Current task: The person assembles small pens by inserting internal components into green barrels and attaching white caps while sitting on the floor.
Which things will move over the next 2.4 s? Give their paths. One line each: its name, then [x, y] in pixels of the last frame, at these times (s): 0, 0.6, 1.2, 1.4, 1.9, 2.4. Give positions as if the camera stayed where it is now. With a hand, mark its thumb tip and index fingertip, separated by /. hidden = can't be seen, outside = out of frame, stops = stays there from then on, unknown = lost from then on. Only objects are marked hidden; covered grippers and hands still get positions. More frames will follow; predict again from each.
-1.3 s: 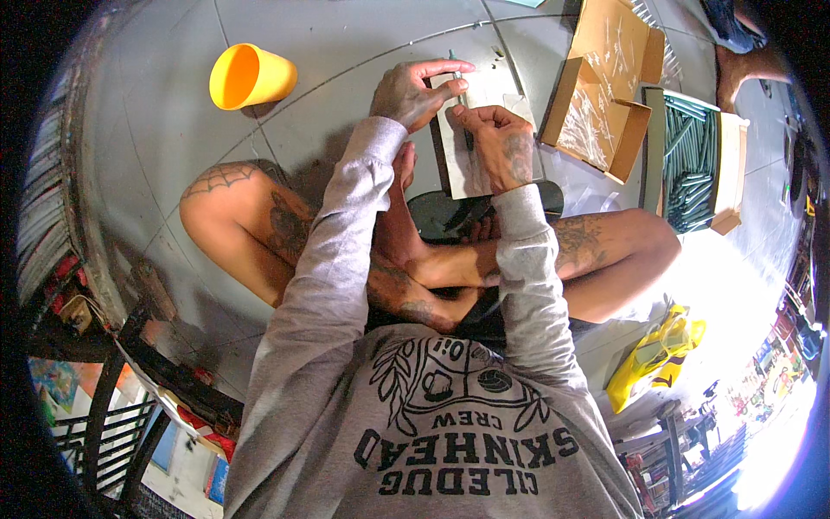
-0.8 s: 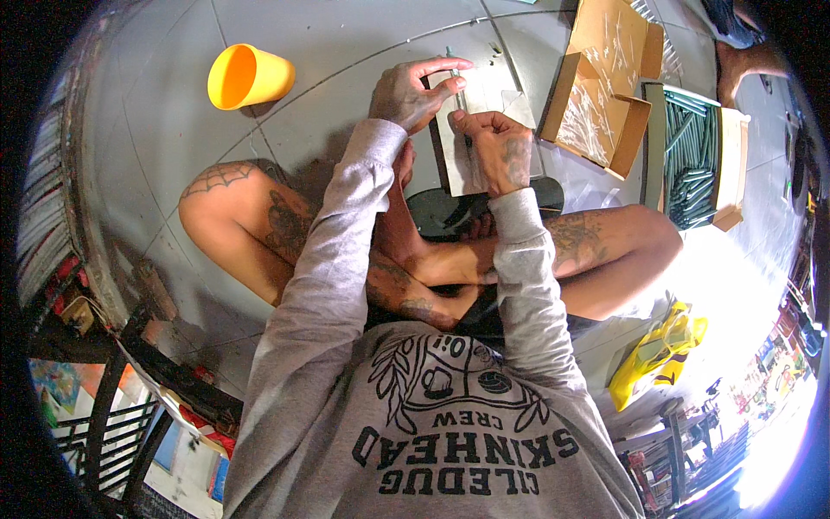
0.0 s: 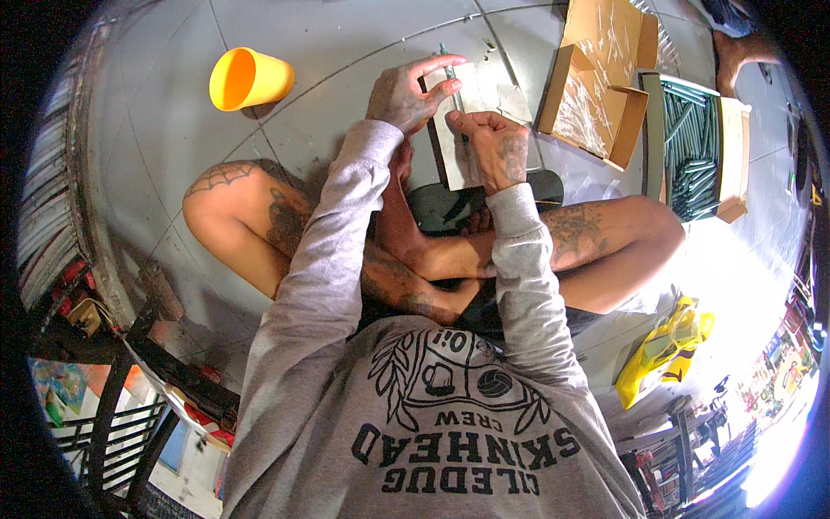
right hand: [451, 117]/[464, 126] [447, 112]/[461, 116] [451, 112]/[462, 123] [450, 117]/[461, 127] [458, 121]/[462, 132] [480, 111]/[487, 91]

